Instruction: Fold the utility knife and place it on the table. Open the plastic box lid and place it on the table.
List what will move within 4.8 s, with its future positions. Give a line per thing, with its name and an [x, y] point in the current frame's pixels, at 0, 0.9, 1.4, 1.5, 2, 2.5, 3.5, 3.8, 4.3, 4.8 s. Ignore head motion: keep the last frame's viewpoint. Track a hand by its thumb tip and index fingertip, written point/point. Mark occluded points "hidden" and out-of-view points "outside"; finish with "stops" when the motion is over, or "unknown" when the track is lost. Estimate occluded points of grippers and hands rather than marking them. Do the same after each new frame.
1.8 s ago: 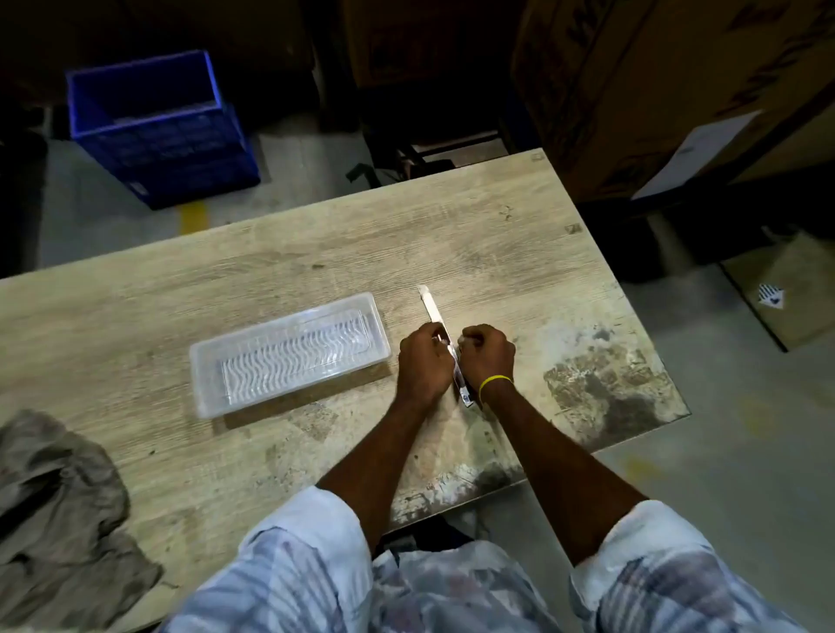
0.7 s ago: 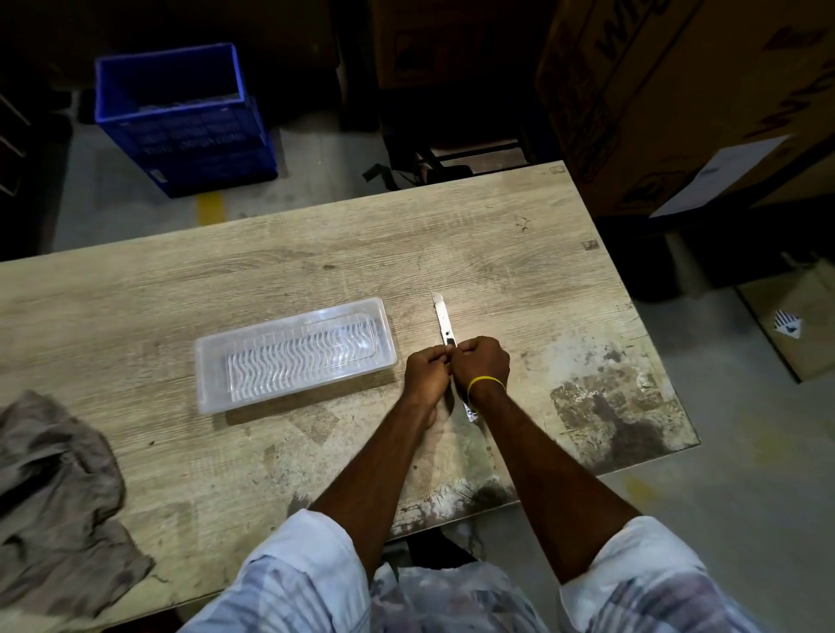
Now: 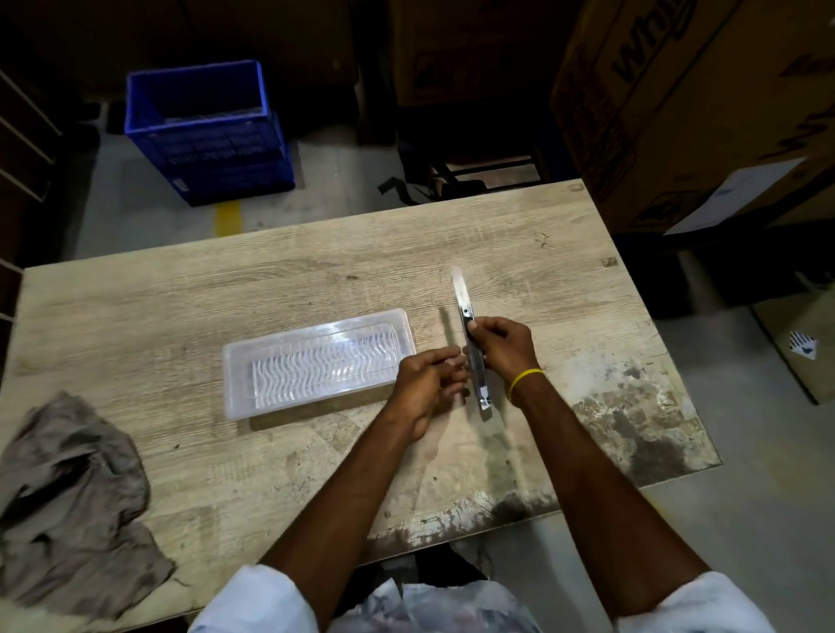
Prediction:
silver utility knife: [474, 352] [282, 329] [264, 334] [264, 336] [274, 347] [309, 404] [339, 461] stops
clear plastic lid: [320, 362] [320, 362] [320, 362] [320, 362] [320, 362] [320, 362] [320, 362] [320, 362] [320, 362] [330, 381]
clear plastic box with wavy ribbed bottom: [322, 368] [322, 368] [322, 368] [322, 368] [322, 368] [322, 368] [322, 368] [322, 368] [322, 368] [331, 388]
left hand: [455, 368]/[463, 355] [260, 315]/[267, 304] [236, 321]/[245, 312] [234, 321]/[238, 309] [223, 327]/[222, 315] [259, 426]/[252, 418] [295, 480]/[291, 466] [276, 461]/[261, 451] [271, 371]/[212, 342] [280, 394]/[221, 364]
right hand: [470, 329]/[468, 331] [277, 322]/[277, 318] [283, 351]/[285, 341] [287, 358]/[286, 344] [303, 363]/[309, 346] [350, 398]/[376, 386] [371, 450]/[386, 450] [400, 417]/[407, 418] [384, 328]/[408, 301] [379, 353]/[407, 333]

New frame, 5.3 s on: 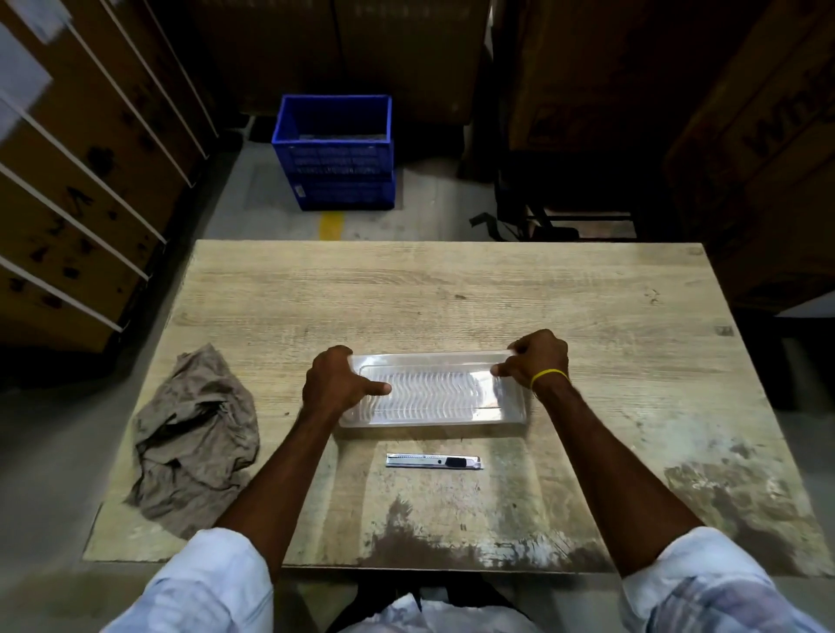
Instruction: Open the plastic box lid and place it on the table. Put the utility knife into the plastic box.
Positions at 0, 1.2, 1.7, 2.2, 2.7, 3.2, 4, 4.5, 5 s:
clear plastic lid: [434, 388] [431, 387] [431, 373] [435, 396] [576, 353] [596, 389] [568, 388] stops
left hand: [392, 388]/[348, 358] [374, 374]/[349, 357] [369, 375]/[345, 355] [365, 401]/[338, 382] [381, 364]/[371, 341] [375, 384]/[364, 353] [374, 390]/[365, 351] [355, 383]/[338, 365] [358, 389]/[342, 369]
right hand: [485, 370]/[512, 354] [490, 370]/[512, 353] [501, 370]/[521, 352] [530, 399]/[531, 381] [632, 418]/[641, 397] [595, 480]/[588, 442] [506, 467]/[500, 448] [436, 474]/[440, 456] [438, 473]/[441, 468]

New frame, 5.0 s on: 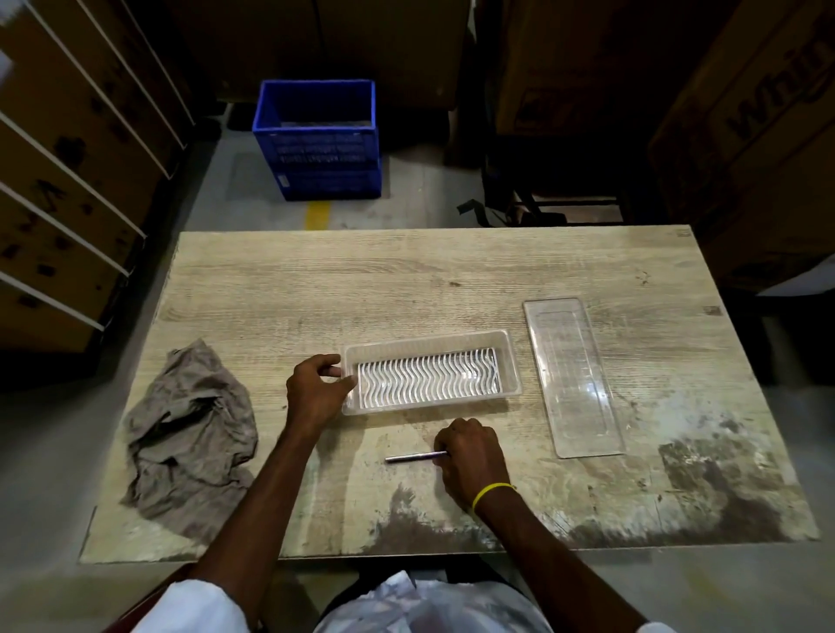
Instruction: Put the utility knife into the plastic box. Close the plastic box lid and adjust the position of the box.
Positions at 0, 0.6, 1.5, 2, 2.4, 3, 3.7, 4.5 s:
silver utility knife: [431, 456] [448, 374] [426, 387] [425, 384] [432, 388] stops
clear plastic lid: [573, 376] [573, 376] [573, 376] [573, 376] [573, 376] [567, 371] [479, 312] [429, 363]
left hand: [356, 380]/[338, 361] [354, 389]/[341, 361] [356, 388]/[343, 360] [354, 389]/[341, 360] [354, 392]/[340, 362] [357, 389]/[343, 359] [365, 322]/[341, 288] [359, 351]/[332, 344]
right hand: [439, 460]/[441, 454] [455, 390]/[463, 380] [438, 391]/[441, 380] [437, 382]/[439, 368] [533, 370]/[543, 365] [537, 418]/[551, 428] [557, 330]/[562, 332] [500, 341]/[513, 336]

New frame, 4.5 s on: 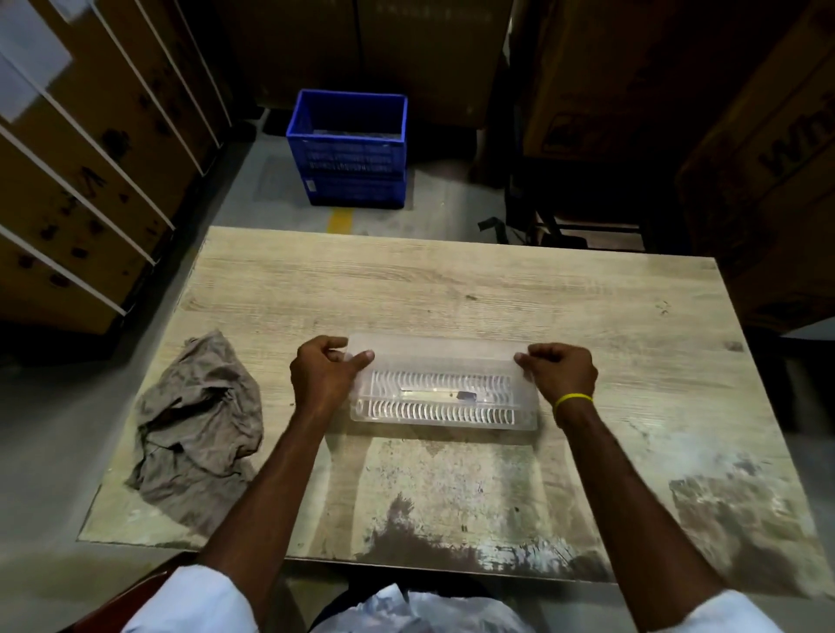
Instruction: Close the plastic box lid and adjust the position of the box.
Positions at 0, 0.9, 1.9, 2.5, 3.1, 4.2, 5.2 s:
clear plastic lid: [441, 371] [449, 380] [445, 385] [448, 389] [444, 389] [451, 365] [451, 366]
left hand: [372, 353]/[346, 344] [382, 371]/[354, 355] [362, 407]/[351, 414] [365, 410]/[353, 412] [366, 412]/[358, 411] [366, 336]/[363, 354] [447, 382]/[438, 341]
right hand: [513, 356]/[527, 352] [515, 384]/[530, 366] [516, 426]/[524, 436] [520, 432]/[528, 439] [523, 429]/[527, 434] [530, 348]/[526, 373] [455, 391]/[466, 351]

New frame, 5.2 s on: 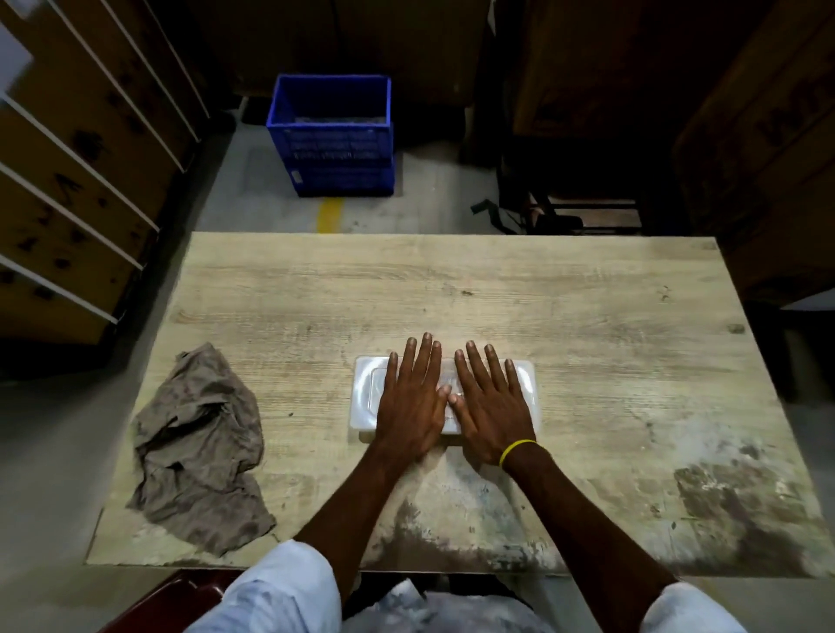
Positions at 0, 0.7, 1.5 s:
clear plastic lid: [446, 390] [441, 393] [438, 336]
clear plastic box with wavy ribbed bottom: [446, 402] [441, 399] [437, 341]
left hand: [444, 386]/[433, 344] [372, 429]/[344, 401] [372, 366]/[349, 344]
right hand: [453, 394]/[462, 351] [513, 436]/[539, 402] [503, 369]/[526, 345]

